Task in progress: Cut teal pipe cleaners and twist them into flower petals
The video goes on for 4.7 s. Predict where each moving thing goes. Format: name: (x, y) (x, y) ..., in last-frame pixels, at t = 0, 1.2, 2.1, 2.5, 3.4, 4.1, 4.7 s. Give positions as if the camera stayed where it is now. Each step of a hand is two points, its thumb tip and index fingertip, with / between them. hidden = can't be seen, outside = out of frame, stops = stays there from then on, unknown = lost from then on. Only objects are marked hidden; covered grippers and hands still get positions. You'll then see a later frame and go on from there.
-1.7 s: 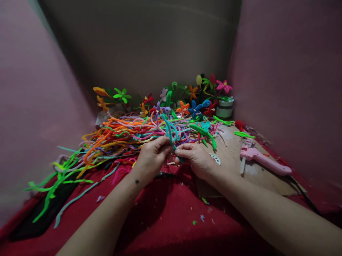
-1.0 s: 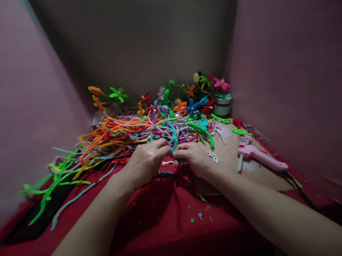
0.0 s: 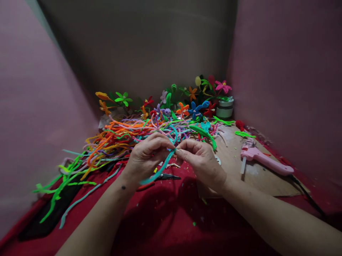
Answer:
teal pipe cleaner: (168, 159) (179, 147) (169, 155) (169, 156) (177, 163) (177, 158) (174, 162)
left hand: (174, 152)/(176, 152) (171, 152)/(174, 157) (166, 150)/(167, 157) (168, 150)/(169, 156) (171, 152)/(171, 155) (176, 148)/(174, 153) (174, 147)/(172, 153)
right hand: (176, 150)/(177, 156) (178, 154)/(178, 163) (176, 158)/(174, 164) (173, 158)/(181, 166) (172, 164)/(172, 165) (172, 159)/(172, 164) (171, 154)/(172, 164)

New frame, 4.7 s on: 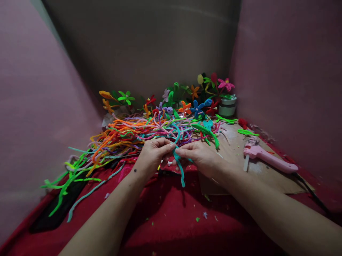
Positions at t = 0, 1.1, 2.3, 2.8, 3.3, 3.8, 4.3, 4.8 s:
teal pipe cleaner: (177, 159) (182, 145) (186, 145) (184, 152) (180, 158) (178, 163) (183, 161) (179, 161)
left hand: (177, 144)/(175, 150) (184, 150)/(180, 153) (189, 158)/(189, 160) (190, 171)/(183, 175) (180, 149)/(180, 148) (181, 146)/(178, 150) (180, 146)/(176, 153) (179, 146)/(175, 154)
right hand: (175, 151)/(175, 161) (180, 146)/(184, 150) (184, 142)/(188, 142) (181, 145)/(189, 150) (174, 154)/(178, 160) (176, 160)/(181, 165) (176, 160)/(180, 167) (174, 161)/(179, 170)

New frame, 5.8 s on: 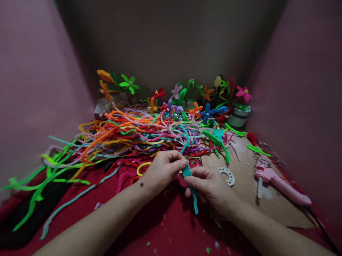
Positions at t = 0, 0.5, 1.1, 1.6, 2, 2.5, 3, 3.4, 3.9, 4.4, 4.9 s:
teal pipe cleaner: (189, 176) (194, 169) (192, 166) (195, 172) (194, 175) (194, 176) (193, 173) (194, 170) (200, 165) (204, 159) (203, 163)
left hand: (191, 162)/(184, 169) (200, 157)/(195, 160) (195, 166)/(192, 174) (201, 176)/(193, 184) (204, 178)/(191, 186) (200, 182)/(192, 189) (199, 179)/(193, 187) (199, 175)/(191, 186) (198, 182)/(194, 189) (201, 173)/(199, 166) (202, 182)/(204, 163)
right hand: (183, 177)/(183, 183) (194, 168)/(201, 177) (191, 160)/(195, 161) (195, 158)/(192, 162) (195, 162)/(193, 164) (195, 163)/(199, 172) (195, 164)/(191, 165) (193, 166)/(194, 173) (200, 157)/(206, 163) (205, 150)/(208, 153) (202, 154)/(206, 157)

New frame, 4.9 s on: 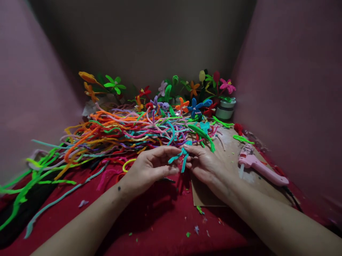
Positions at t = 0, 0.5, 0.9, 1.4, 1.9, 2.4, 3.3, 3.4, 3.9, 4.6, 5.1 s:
teal pipe cleaner: (183, 154) (182, 159) (179, 160) (179, 160) (180, 160) (180, 159) (178, 161) (178, 161) (177, 159) (177, 160) (179, 161)
left hand: (179, 171)/(182, 154) (166, 165)/(179, 155) (174, 159)/(175, 151) (171, 165)/(178, 163) (171, 168)/(173, 168) (173, 170)/(173, 171) (177, 165)/(173, 154) (179, 164)/(174, 155) (178, 168)/(172, 140) (178, 169)/(176, 152) (180, 174)/(182, 159)
right hand: (183, 146)/(188, 149) (179, 153)/(183, 155) (176, 157)/(177, 160) (177, 158)/(181, 164) (177, 158)/(182, 168) (177, 161)/(183, 169) (175, 160)/(174, 164) (175, 160)/(174, 165) (174, 160)/(177, 166) (176, 158)/(178, 162) (178, 153)/(180, 160)

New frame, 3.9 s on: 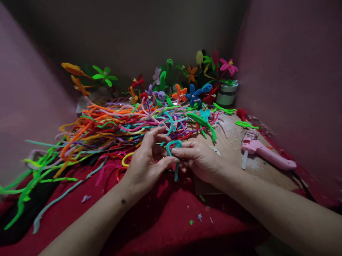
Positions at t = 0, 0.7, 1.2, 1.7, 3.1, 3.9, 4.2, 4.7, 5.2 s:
teal pipe cleaner: (174, 150) (175, 151) (177, 152) (177, 152) (171, 143) (172, 144) (169, 141) (175, 151) (176, 154)
left hand: (176, 159)/(168, 131) (176, 160)/(174, 143) (178, 165)/(180, 150) (180, 156)/(177, 167) (171, 151)/(169, 154) (171, 153)/(171, 154) (170, 150)/(170, 151) (172, 152)/(175, 155) (169, 157)/(170, 163)
right hand: (171, 151)/(174, 157) (173, 149)/(175, 152) (175, 144)/(178, 150) (174, 145)/(179, 151) (175, 145)/(178, 146) (170, 154)/(170, 154) (173, 146)/(173, 151) (176, 141)/(174, 142) (174, 144)/(174, 146)

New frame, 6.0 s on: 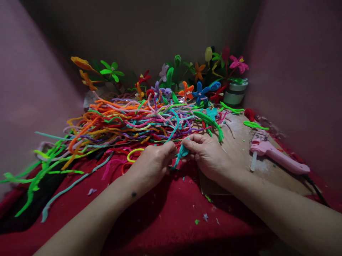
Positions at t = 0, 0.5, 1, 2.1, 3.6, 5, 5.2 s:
teal pipe cleaner: (182, 152) (183, 151) (181, 143) (176, 158) (176, 149) (179, 146) (178, 146)
left hand: (171, 159)/(174, 163) (180, 153)/(181, 155) (180, 150)/(178, 156) (181, 151)/(178, 156) (178, 146)/(174, 150) (180, 149)/(177, 149) (179, 150)/(177, 150)
right hand: (184, 140)/(185, 146) (183, 140)/(183, 145) (180, 147)/(181, 154) (173, 165)/(177, 169) (174, 157)/(180, 164) (180, 151)/(180, 155) (182, 147)/(183, 157)

